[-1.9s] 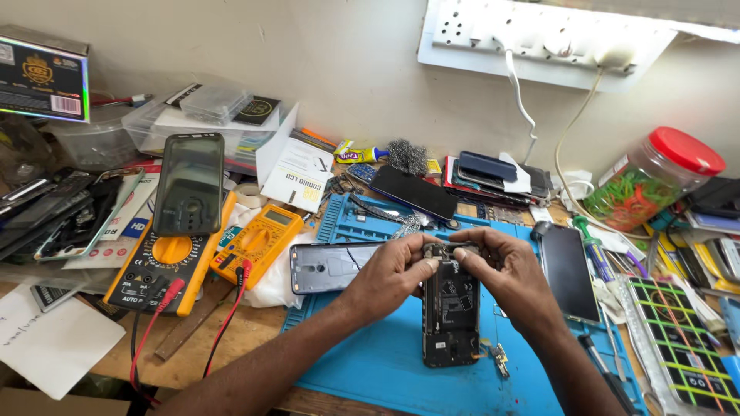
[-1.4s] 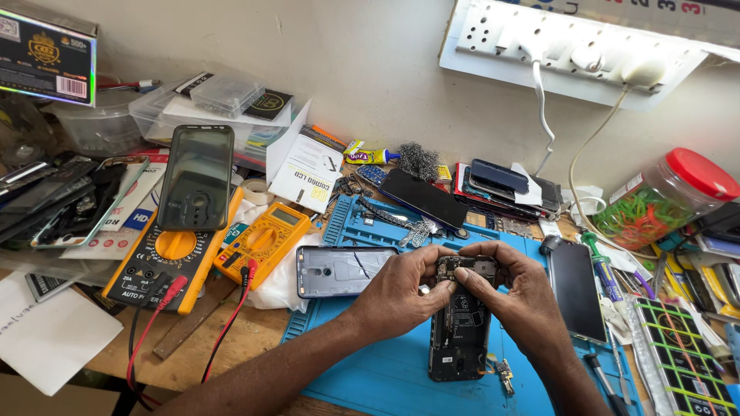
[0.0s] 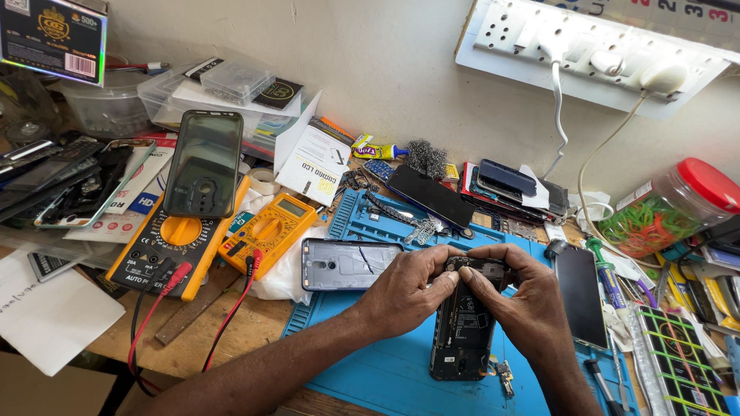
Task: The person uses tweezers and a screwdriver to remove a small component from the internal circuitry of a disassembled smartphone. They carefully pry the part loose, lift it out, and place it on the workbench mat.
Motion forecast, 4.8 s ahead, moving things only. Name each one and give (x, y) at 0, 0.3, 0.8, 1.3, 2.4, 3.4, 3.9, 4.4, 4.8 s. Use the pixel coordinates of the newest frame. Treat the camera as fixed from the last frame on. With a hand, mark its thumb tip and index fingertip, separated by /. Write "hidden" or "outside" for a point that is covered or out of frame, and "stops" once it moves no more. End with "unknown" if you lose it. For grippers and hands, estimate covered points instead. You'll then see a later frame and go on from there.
left hand: (456, 275)/(466, 269) (453, 272)/(465, 267) (462, 284)/(469, 266) stops

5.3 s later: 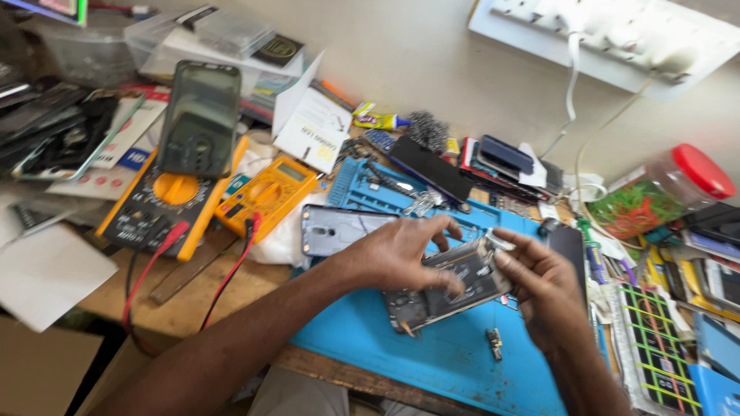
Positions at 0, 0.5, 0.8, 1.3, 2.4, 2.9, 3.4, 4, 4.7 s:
disassembled black smartphone with exposed battery: (446, 287) (424, 293) (426, 295) stops
left hand: (460, 295)/(454, 239) (422, 322)/(446, 271) (423, 330)/(454, 273) (466, 291)/(465, 290) (468, 274)/(474, 270) (473, 293)/(487, 286) (467, 301)/(484, 292) (457, 297)/(477, 291) (462, 302)/(482, 291)
right hand: (501, 259)/(494, 235) (514, 301)/(514, 278) (535, 326)/(536, 305) (554, 342)/(562, 325) (546, 344)/(551, 327) stops

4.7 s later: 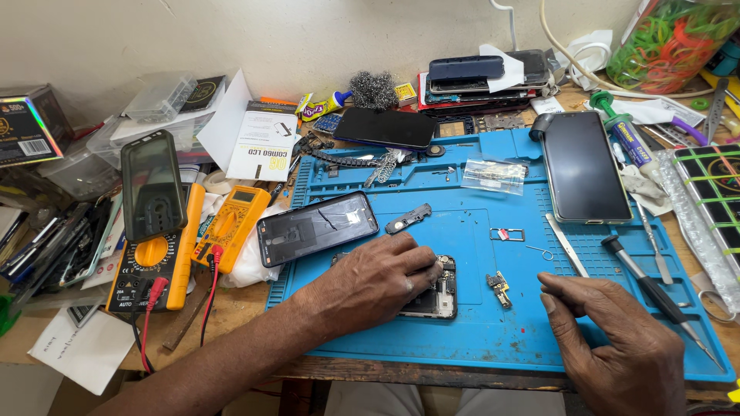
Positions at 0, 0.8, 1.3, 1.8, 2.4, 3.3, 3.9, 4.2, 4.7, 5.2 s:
disassembled black smartphone with exposed battery: (402, 288) (402, 288) (402, 288) (402, 288) (396, 288) (415, 275) stops
left hand: (417, 285)/(439, 265) (429, 279)/(440, 268) (419, 279)/(439, 267) (435, 316)/(429, 287) (407, 329)/(417, 251) (401, 235)/(407, 230) (395, 232)/(399, 227) (391, 232)/(397, 226) stops
right hand: (550, 302)/(548, 278) (552, 302)/(552, 279) (552, 303)/(552, 277) (548, 306)/(549, 279) (517, 312)/(514, 279) (432, 218)/(431, 202) (427, 219)/(429, 195) stops

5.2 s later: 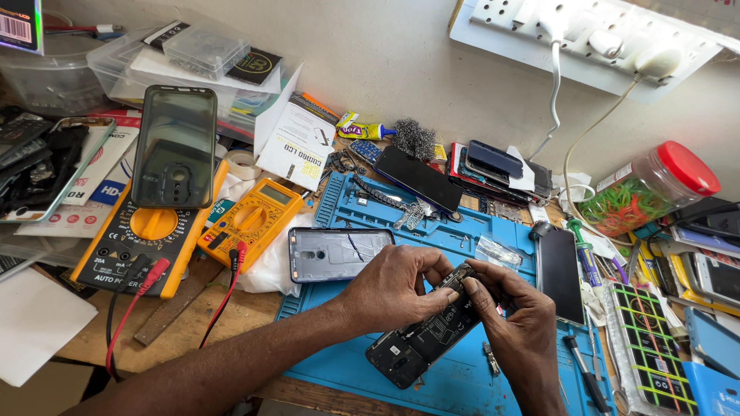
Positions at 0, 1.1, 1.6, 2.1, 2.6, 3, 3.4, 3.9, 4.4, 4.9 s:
disassembled black smartphone with exposed battery: (428, 326) (425, 328) (423, 329) (421, 330) (421, 330) (423, 331) (422, 331) (422, 332) (423, 334) (386, 326)
left hand: (452, 298)/(449, 287) (449, 288)/(441, 288) (447, 284)/(439, 287) (444, 279)/(438, 287) (447, 280)/(443, 287) (450, 284)/(445, 289) (452, 295)/(444, 293) (453, 297)/(445, 294) (450, 302)/(446, 291) (424, 309)/(428, 297)
right hand: (468, 287)/(471, 264) (460, 285)/(461, 263) (459, 283)/(458, 261) (458, 286)/(454, 262) (459, 289)/(457, 264) (461, 292)/(461, 266) (461, 294)/(461, 268) (461, 290)/(462, 269) (461, 287)/(460, 270) (452, 321)/(449, 299)

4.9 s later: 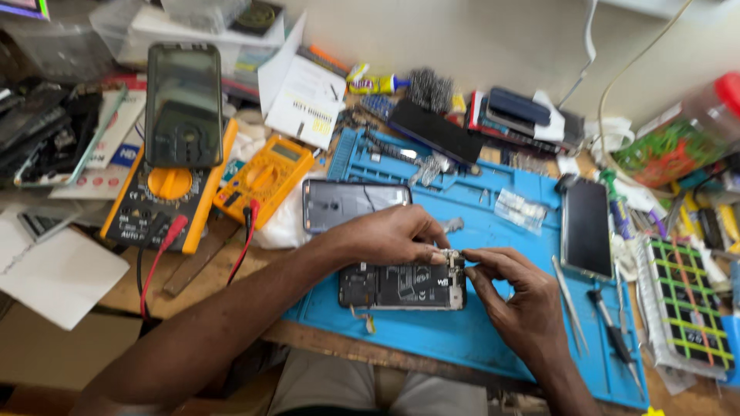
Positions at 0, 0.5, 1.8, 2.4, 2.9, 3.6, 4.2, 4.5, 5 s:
left hand: (441, 264)/(445, 252) (431, 277)/(437, 267) (422, 294)/(433, 281) (434, 294)/(434, 281) (446, 284)/(451, 272) (444, 279)/(464, 270) (437, 283)/(465, 271) (438, 282)/(467, 269) (443, 285)/(468, 273)
right hand: (470, 274)/(466, 254) (456, 291)/(450, 276) (457, 300)/(450, 281) (519, 337)/(517, 317) (515, 354)/(517, 335) (504, 351)/(508, 331) stops

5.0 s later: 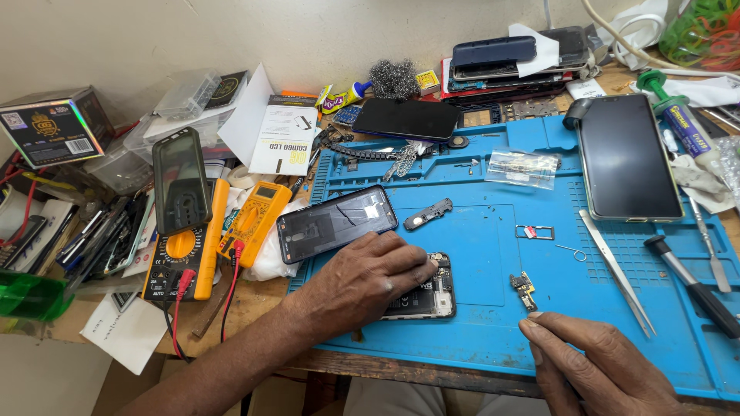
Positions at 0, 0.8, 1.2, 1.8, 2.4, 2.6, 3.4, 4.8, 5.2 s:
disassembled black smartphone with exposed battery: (395, 289) (395, 289) (395, 289) (392, 296) (395, 287) (398, 281) (427, 265) (433, 249) (467, 224)
left hand: (405, 284)/(435, 264) (397, 283)/(433, 266) (405, 288)/(435, 270) (395, 344)/(399, 262) (414, 272)/(412, 259) (415, 260)/(413, 249) (428, 213)/(421, 218) (358, 174)/(396, 185) (343, 257)/(367, 260)
right hand: (535, 357)/(526, 330) (529, 348)/(525, 324) (524, 351)/(520, 327) (473, 295)/(471, 259) (429, 268)/(428, 243) (431, 260)/(430, 233) (441, 216)/(435, 190) (496, 262)/(488, 238) (525, 255)/(521, 230)

